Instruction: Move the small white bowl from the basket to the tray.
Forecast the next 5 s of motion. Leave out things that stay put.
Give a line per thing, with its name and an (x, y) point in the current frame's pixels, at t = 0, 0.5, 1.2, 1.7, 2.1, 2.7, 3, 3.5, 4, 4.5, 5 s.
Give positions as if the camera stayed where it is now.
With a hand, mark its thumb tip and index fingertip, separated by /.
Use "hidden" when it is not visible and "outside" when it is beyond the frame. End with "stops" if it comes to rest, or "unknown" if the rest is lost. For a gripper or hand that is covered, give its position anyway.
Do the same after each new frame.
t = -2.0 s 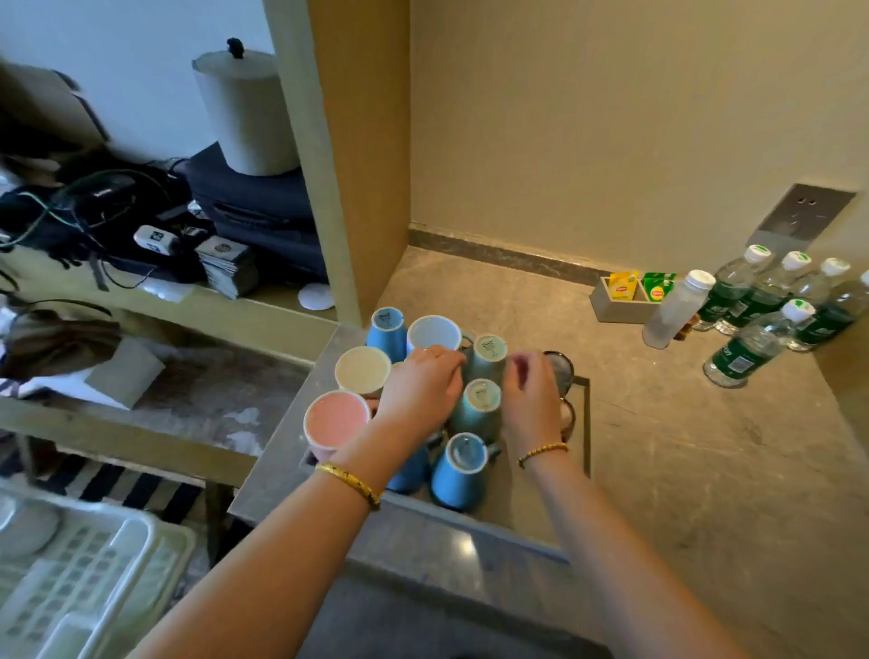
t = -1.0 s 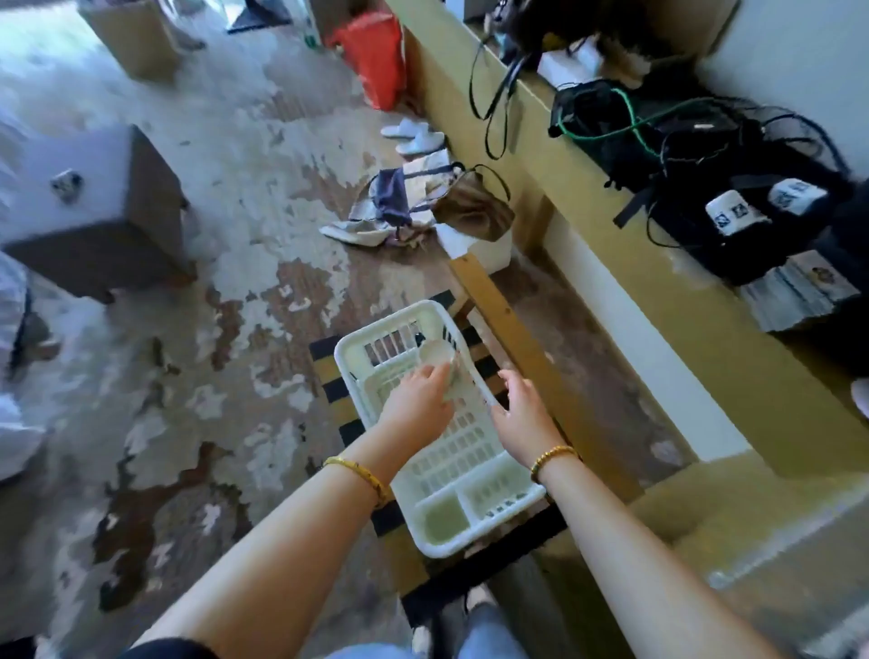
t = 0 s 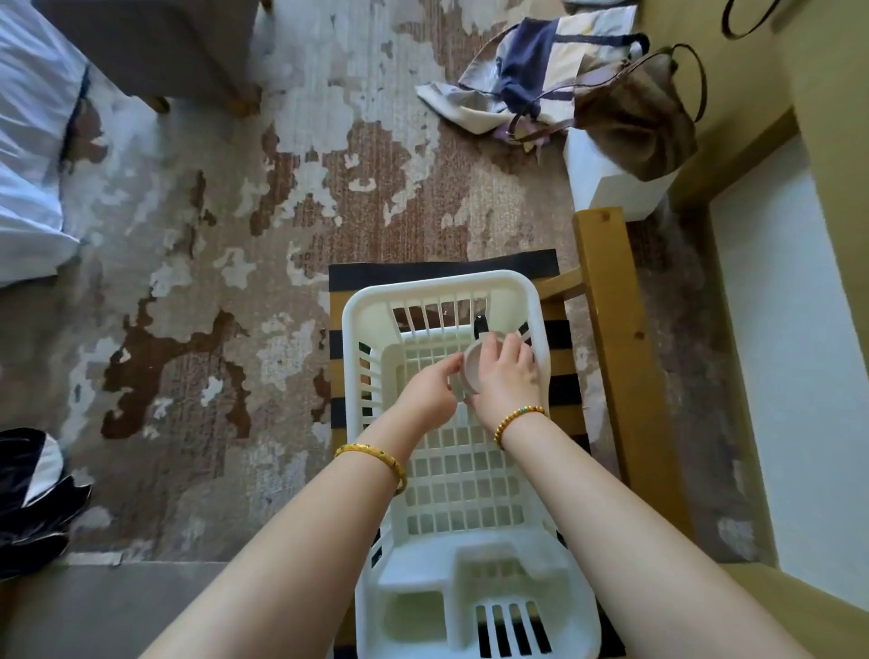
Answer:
white ribbed mug with black handle: (482, 365) (474, 395) (460, 441) outside hidden hidden hidden hidden hidden hidden hidden
left hand: (440, 396)/(460, 346) (428, 435)/(452, 370) outside/(364, 382) unknown
right hand: (465, 389)/(491, 326) (453, 432)/(482, 356) (223, 600)/(540, 382) unknown

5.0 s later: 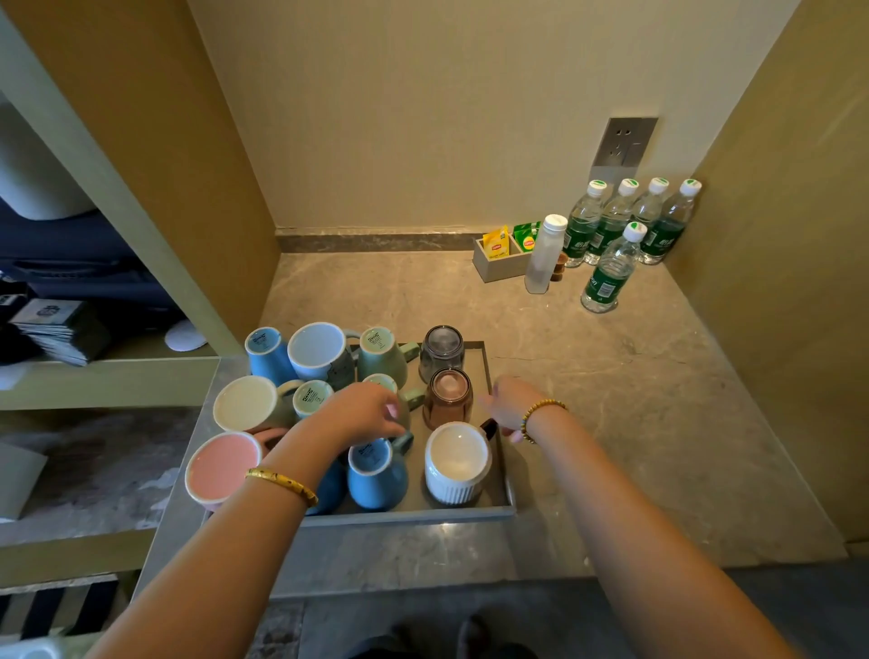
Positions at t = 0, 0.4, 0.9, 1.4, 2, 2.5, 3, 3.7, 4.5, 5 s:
left hand: (406, 429)/(401, 416) (391, 481)/(394, 434) (393, 480)/(391, 439) (409, 436)/(407, 409) (394, 405)/(394, 372) (394, 405)/(393, 367) (418, 423)/(408, 414) (397, 391)/(395, 389) (384, 354)/(385, 321) (388, 356)/(386, 325)
right hand: (475, 397)/(492, 413) (448, 485)/(446, 421) (449, 483)/(438, 418) (441, 423)/(455, 392) (433, 414)/(441, 368) (425, 406)/(447, 363) (435, 502)/(430, 421) (415, 403)/(441, 390) (418, 362)/(439, 331) (456, 350)/(461, 350)

